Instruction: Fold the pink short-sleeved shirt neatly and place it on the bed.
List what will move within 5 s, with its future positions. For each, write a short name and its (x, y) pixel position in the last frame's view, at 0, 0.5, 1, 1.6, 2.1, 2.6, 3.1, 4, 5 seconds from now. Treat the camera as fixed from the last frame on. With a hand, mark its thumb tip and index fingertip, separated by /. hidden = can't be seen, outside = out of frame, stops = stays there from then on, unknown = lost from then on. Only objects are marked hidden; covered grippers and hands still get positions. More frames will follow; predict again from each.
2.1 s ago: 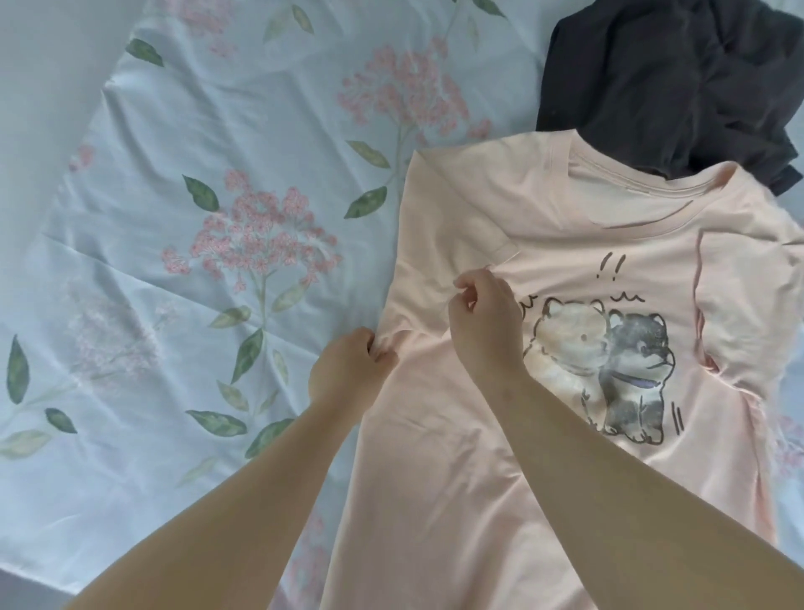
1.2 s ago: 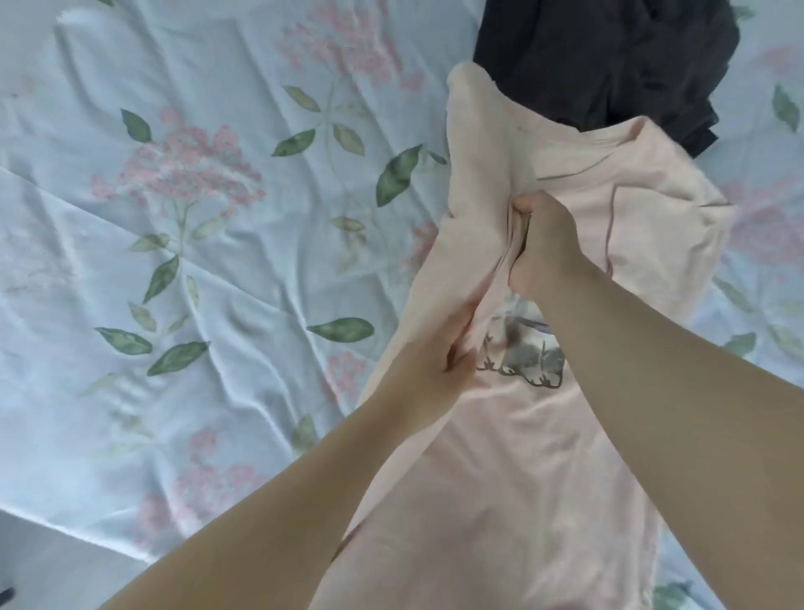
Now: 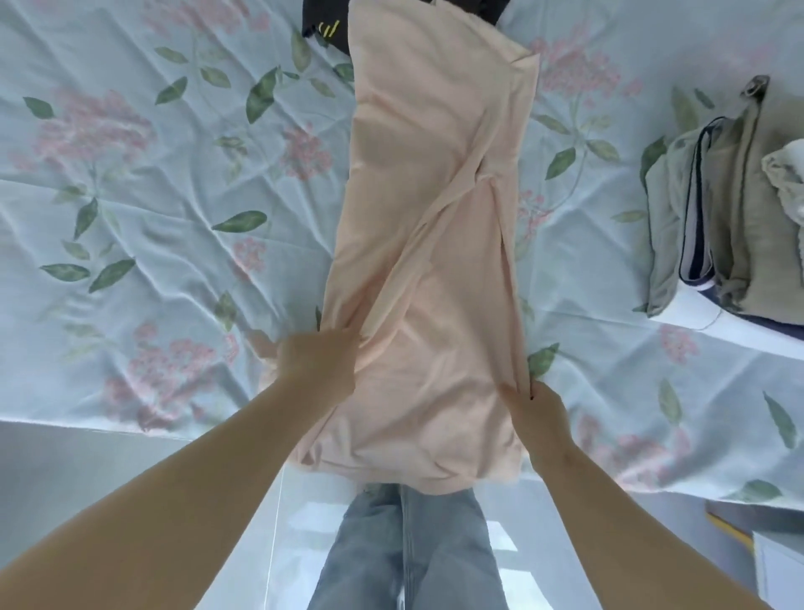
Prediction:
pink short-sleeved shirt: (427, 258) (424, 262) (425, 261) (429, 267) (434, 265) (440, 269) (439, 269) (439, 274) (439, 277)
left hand: (338, 357)/(354, 328) (436, 434)/(435, 416) (375, 544)/(371, 443) (328, 510)/(374, 492) (344, 418)/(343, 421) (344, 469)/(342, 455) (354, 462)/(331, 456) (330, 461)/(332, 451) (359, 405)/(353, 405)
right hand: (503, 387)/(506, 398) (497, 416)/(503, 434) (495, 434)/(501, 445) (519, 426)/(526, 433) (532, 398)/(532, 418) (504, 431)/(515, 437) (499, 435)/(503, 441) (513, 443)/(512, 451) (508, 443)/(503, 444)

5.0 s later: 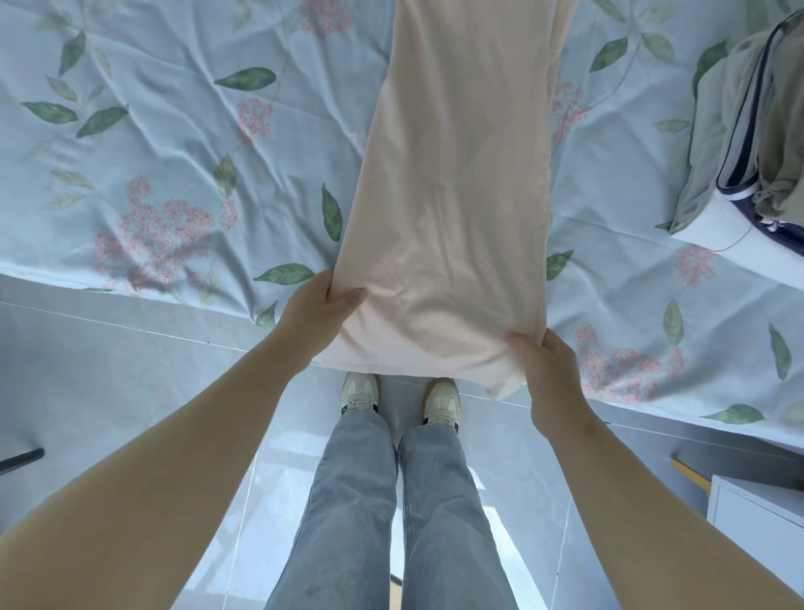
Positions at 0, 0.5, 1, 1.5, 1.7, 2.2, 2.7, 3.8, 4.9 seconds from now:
pink short-sleeved shirt: (455, 182) (438, 245) (438, 232) (473, 102) (473, 102) (471, 92) (466, 106) (469, 92) (459, 193)
left hand: (361, 286)/(355, 287) (306, 302)/(306, 315) (317, 251)/(310, 201) outside outside (384, 143)/(368, 152) (398, 92)/(374, 101) outside/(368, 19) (369, 209)/(347, 219)
right hand: (507, 339)/(502, 338) (554, 417)/(548, 396) (570, 352)/(561, 343) outside (629, 7)/(637, 24) (515, 176)/(527, 186) (529, 128)/(541, 146) (570, 21)/(596, 45) (528, 243)/(533, 245)

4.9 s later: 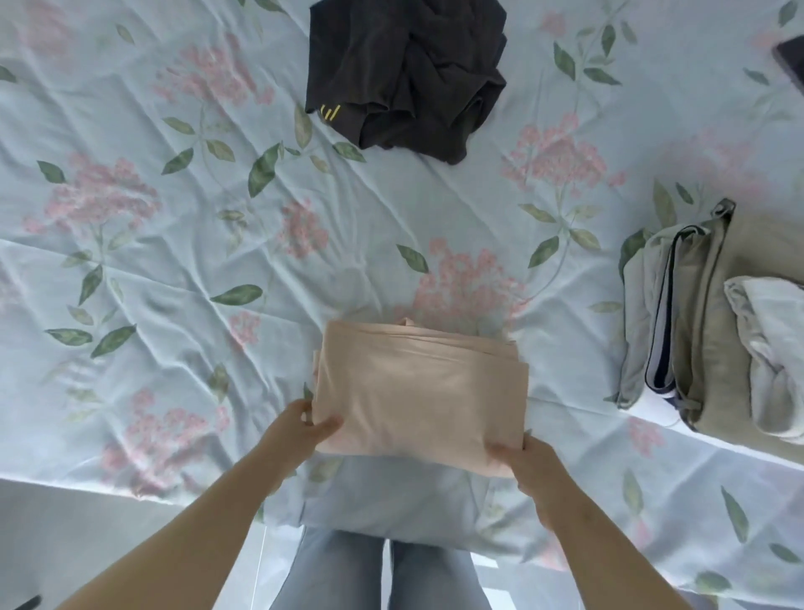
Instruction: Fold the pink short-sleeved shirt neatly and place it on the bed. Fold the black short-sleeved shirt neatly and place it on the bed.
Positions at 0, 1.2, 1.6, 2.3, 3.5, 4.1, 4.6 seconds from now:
pink short-sleeved shirt: (422, 396) (542, 352) (777, 386) (751, 357) (783, 377) (783, 377) hidden
left hand: (343, 415)/(326, 414) (468, 228)/(455, 253) outside/(772, 288) outside (544, 291)/(542, 211) (362, 204)/(357, 158) (401, 152)/(395, 104)
right hand: (485, 443)/(491, 440) (749, 421)/(727, 414) outside outside (668, 326)/(687, 245) (460, 235)/(474, 190) (446, 119)/(472, 114)

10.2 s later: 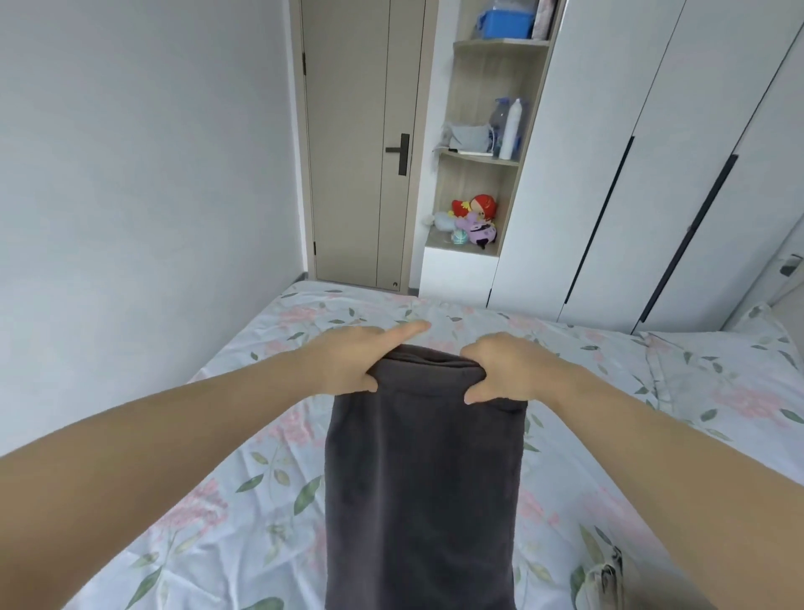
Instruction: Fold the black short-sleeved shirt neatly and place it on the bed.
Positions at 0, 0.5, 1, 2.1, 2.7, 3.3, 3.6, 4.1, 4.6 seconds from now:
black garment with yellow print: (425, 484) (430, 383) (407, 592) (405, 556) outside outside outside outside outside
left hand: (375, 380)/(424, 331) (367, 353)/(371, 337) outside outside/(376, 599) (373, 581)/(368, 586) (367, 588)/(333, 601) (367, 581)/(349, 598) (560, 586)/(535, 595) outside
right hand: (461, 393)/(470, 377) (481, 349)/(487, 336) outside outside/(425, 602) (461, 600)/(453, 599) outside/(478, 594) outside outside outside

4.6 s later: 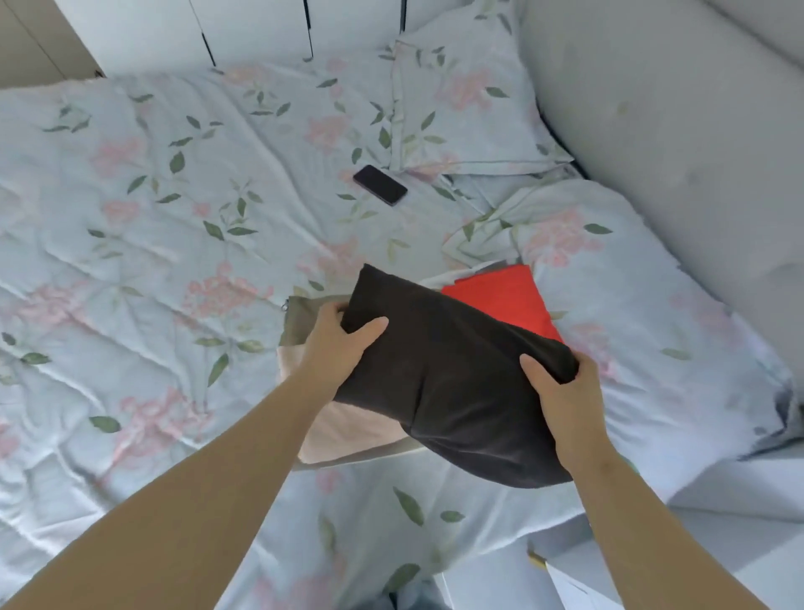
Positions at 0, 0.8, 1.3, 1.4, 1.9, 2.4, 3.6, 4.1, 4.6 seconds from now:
pink short-sleeved shirt: (345, 421) (345, 421) (345, 421) (345, 421) (345, 421) (345, 421) (392, 427) (363, 442) (337, 458)
black garment with yellow print: (455, 377) (595, 267) (522, 330) (520, 332) (509, 329) stops
stack of folded olive and white clothes: (305, 317) (305, 317) (305, 317) (305, 317) (305, 317) (305, 317) (354, 307) (325, 316) (277, 345)
left hand: (384, 312)/(359, 303) (546, 199)/(533, 177) (511, 295)/(462, 282) (501, 294)/(461, 284) (491, 308)/(480, 287) (464, 330)/(468, 307) (334, 361)/(303, 360) (293, 382)/(276, 373) (246, 413)/(230, 406)
right hand: (524, 353)/(556, 344) (664, 284)/(683, 293) (561, 360)/(566, 363) (552, 359)/(550, 363) (541, 316)/(545, 295) (511, 313)/(507, 299) (406, 349)/(422, 344) (370, 354)/(387, 343) (331, 382)/(350, 370)

